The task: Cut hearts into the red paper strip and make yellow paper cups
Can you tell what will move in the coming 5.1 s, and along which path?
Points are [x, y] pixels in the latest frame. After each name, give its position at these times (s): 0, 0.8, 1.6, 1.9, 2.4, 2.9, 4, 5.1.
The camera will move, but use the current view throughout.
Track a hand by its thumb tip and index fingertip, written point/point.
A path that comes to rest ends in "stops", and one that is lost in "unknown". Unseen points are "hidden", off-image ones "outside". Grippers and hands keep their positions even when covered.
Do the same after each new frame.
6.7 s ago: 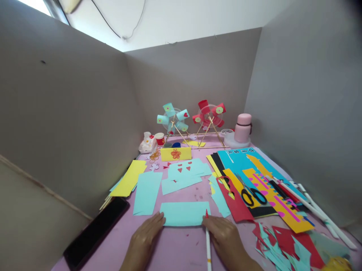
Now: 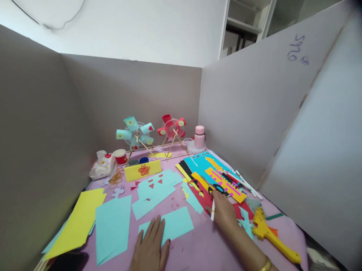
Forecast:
white pen with red tip: [213, 209] [183, 242] [176, 255] [175, 256] [176, 259] [177, 261] [182, 250] [179, 232]
red paper strip with heart cutouts: [203, 198] [169, 219] [156, 231] stops
left hand: [165, 241]/[164, 221] [163, 245]/[164, 225] [153, 226]/[149, 214] [144, 229]/[144, 215] [159, 252]/[159, 223] [152, 256]/[156, 224] [156, 250]/[158, 225] [158, 256]/[161, 224]
right hand: [210, 206]/[210, 196] [174, 230]/[178, 232] [169, 244]/[164, 244] [168, 245]/[162, 249] [170, 245]/[165, 251] [166, 261]/[163, 250] [169, 252]/[170, 241] [164, 231]/[164, 226]

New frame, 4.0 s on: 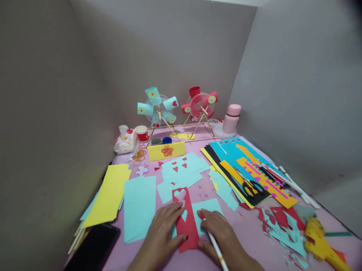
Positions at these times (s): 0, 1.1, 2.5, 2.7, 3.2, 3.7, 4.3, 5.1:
white pen with red tip: [214, 243] [211, 224] [248, 203] [217, 210] [210, 215] [209, 227] [208, 225] [206, 216]
left hand: [183, 234]/[184, 209] [186, 240]/[187, 208] [182, 239]/[186, 207] [182, 240]/[187, 208] [182, 233]/[186, 207] [176, 232]/[181, 207] [178, 226]/[188, 215] [181, 228]/[189, 208]
right hand: [199, 241]/[200, 231] [193, 219]/[193, 213] [234, 184]/[227, 193] [203, 192]/[200, 205] [193, 201]/[197, 217] [190, 210]/[192, 225] [189, 210]/[192, 225] [190, 203]/[194, 220]

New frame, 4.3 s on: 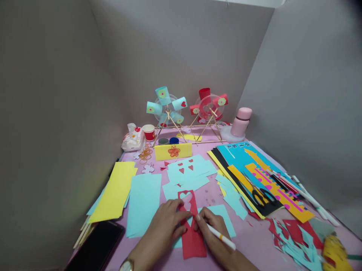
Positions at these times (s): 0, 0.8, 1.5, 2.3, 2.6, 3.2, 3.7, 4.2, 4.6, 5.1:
white pen with red tip: [215, 233] [213, 223] [211, 246] [214, 224] [213, 225] [212, 227] [211, 227] [211, 227] stops
left hand: [183, 230]/[193, 219] [186, 232]/[195, 212] [185, 224]/[194, 210] [186, 227]/[198, 214] [184, 228]/[197, 215] [185, 226]/[196, 220] [183, 228]/[198, 217] stops
right hand: [195, 214]/[198, 230] [197, 207]/[200, 225] [194, 230]/[191, 238] [197, 210]/[205, 228] [197, 209]/[205, 228] [196, 211]/[203, 227] [194, 213]/[200, 227] [193, 215]/[199, 228] [192, 215]/[197, 230] [194, 215]/[204, 232]

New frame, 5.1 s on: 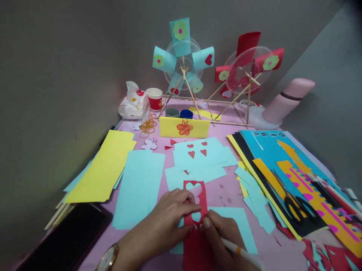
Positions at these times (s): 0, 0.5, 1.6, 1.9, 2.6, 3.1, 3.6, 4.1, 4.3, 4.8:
white pen with red tip: [231, 246] [234, 248] [232, 243] [232, 243] [235, 245] [236, 245] [236, 249] stops
right hand: [204, 219]/[215, 244] [207, 221]/[219, 247] [208, 215]/[217, 238] [208, 215]/[215, 236] [211, 213]/[219, 235] [212, 214]/[222, 238] [210, 218]/[221, 244] [207, 221]/[221, 245] [208, 221]/[220, 246] [211, 219]/[219, 244]

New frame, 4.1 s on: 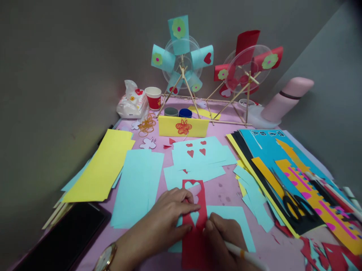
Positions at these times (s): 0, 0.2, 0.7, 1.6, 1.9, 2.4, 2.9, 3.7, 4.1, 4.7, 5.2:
white pen with red tip: [234, 249] [234, 250] [233, 247] [227, 244] [227, 244] [229, 246] [233, 248] [232, 245] [233, 245] [234, 245] [236, 248]
right hand: [206, 219]/[219, 243] [207, 220]/[218, 245] [209, 217]/[217, 243] [202, 216]/[208, 237] [201, 217]/[205, 237] [201, 219]/[209, 239] [205, 219]/[215, 244] [206, 214]/[213, 238] [208, 212]/[214, 236] [209, 213]/[218, 238] [211, 218]/[217, 244]

